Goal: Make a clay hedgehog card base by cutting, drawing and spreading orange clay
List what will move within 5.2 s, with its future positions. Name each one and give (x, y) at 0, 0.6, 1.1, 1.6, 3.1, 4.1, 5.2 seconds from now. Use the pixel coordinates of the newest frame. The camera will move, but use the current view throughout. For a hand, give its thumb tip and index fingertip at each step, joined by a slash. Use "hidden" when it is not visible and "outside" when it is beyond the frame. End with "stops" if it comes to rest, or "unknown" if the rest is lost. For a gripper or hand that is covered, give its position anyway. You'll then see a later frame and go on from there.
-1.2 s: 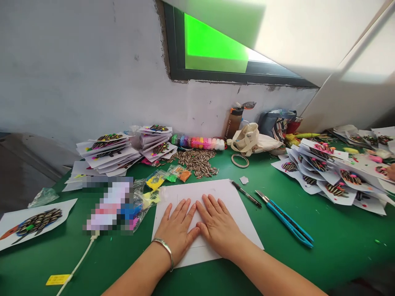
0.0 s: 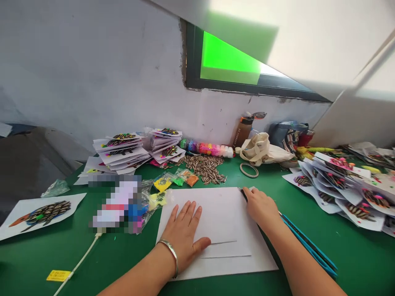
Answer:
black pen: (244, 194) (213, 210) (229, 196) (228, 194) (219, 206) (218, 209) (223, 204)
left hand: (209, 238)/(203, 208) (204, 237)/(201, 213) (204, 238)/(201, 213) (195, 238)/(196, 213) (192, 236)/(191, 212) unknown
right hand: (254, 198)/(245, 191) (207, 203)/(207, 194) (219, 190)/(215, 193) (217, 191)/(217, 197) (209, 206)/(207, 207) (208, 209)/(207, 212) (214, 204)/(214, 208)

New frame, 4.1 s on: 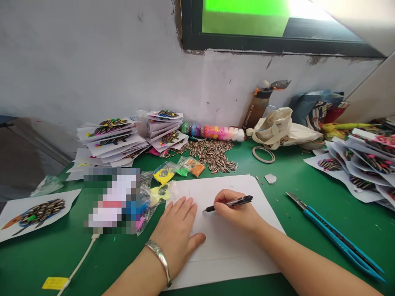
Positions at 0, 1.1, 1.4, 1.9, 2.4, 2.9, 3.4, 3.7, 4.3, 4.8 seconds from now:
black pen: (229, 204) (235, 198) (240, 194) (250, 189) (255, 191) (232, 214) (232, 210) (231, 213) (245, 204) (253, 192)
right hand: (218, 205)/(217, 208) (224, 198)/(224, 203) (230, 195)/(231, 199) (242, 193)/(241, 197) (248, 195)/(251, 199) (222, 217)/(219, 219) (222, 215)/(217, 215) (222, 216)/(217, 219) (238, 211)/(237, 214) (246, 200)/(249, 203)

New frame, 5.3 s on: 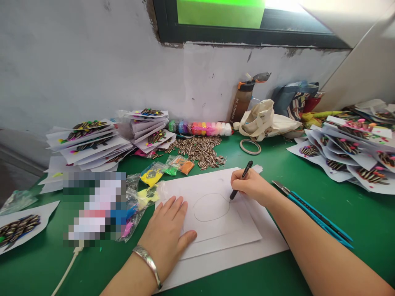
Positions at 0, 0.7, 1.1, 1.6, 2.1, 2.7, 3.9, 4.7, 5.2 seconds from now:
black pen: (241, 180) (226, 198) (219, 210) (218, 210) (216, 214) (216, 217) (215, 217) (216, 216) (250, 173)
right hand: (235, 187)/(238, 189) (214, 199)/(209, 201) (206, 208)/(202, 213) (207, 208)/(202, 213) (204, 214)/(198, 217) (204, 219)/(198, 223) (204, 217)/(197, 222) (205, 217)/(199, 222) (233, 172)/(229, 165)

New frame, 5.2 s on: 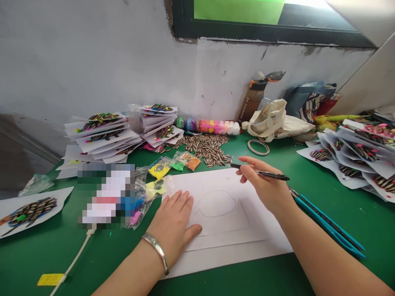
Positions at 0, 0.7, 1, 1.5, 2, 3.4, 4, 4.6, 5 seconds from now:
black pen: (259, 172) (262, 225) (255, 229) (258, 224) (264, 216) (264, 216) (264, 219) (253, 223) (253, 225)
right hand: (242, 170)/(237, 163) (236, 212)/(231, 214) (232, 219)/(228, 222) (235, 214)/(233, 222) (242, 210)/(242, 219) (244, 213)/(245, 221) (239, 211)/(237, 217) (232, 216)/(228, 219) (233, 219)/(230, 225)

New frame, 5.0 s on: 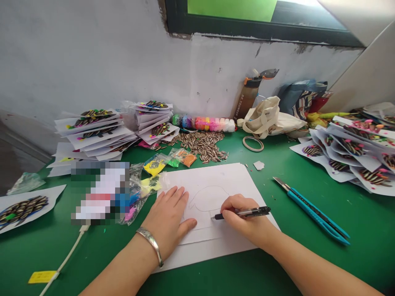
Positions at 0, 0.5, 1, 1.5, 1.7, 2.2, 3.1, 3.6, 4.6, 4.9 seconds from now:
black pen: (242, 214) (248, 202) (265, 188) (256, 202) (259, 174) stops
small bag of orange clay: (186, 158) (186, 158) (186, 158) (186, 158) (186, 158) (186, 158) (184, 150) (208, 165) (206, 166) (202, 173)
left hand: (193, 219)/(189, 195) (193, 218)/(189, 194) (193, 219)/(189, 195) (193, 220)/(189, 195) (192, 219)/(189, 195) (191, 217)/(188, 195) (191, 221)/(189, 197) (186, 212)/(188, 193) (208, 180)/(207, 183) (205, 185)/(204, 190)
right hand: (227, 213)/(223, 218) (232, 198)/(227, 200) (254, 180)/(245, 167) (259, 188)/(240, 173) (253, 183)/(240, 174) (241, 177)/(236, 170) (191, 158)/(187, 159) (209, 173)/(207, 168) (210, 180)/(204, 177) (204, 186)/(204, 193)

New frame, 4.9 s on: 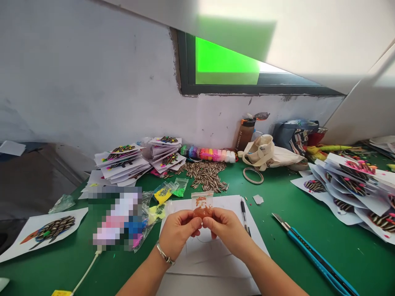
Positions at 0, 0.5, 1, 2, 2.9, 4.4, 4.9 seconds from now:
small bag of orange clay: (202, 206) (202, 209) (202, 209) (203, 211) (204, 214) (202, 227) (201, 230)
left hand: (204, 219)/(203, 223) (204, 220)/(203, 225) (204, 219)/(205, 227) (203, 220)/(205, 228) (202, 219)/(204, 231) (204, 221)/(204, 233) (205, 224)/(206, 230)
right hand: (204, 219)/(204, 225) (201, 221)/(197, 221) (207, 218)/(206, 229) (202, 224)/(201, 229) (201, 222)/(204, 233) (202, 226)/(206, 234) (204, 234)/(201, 215)

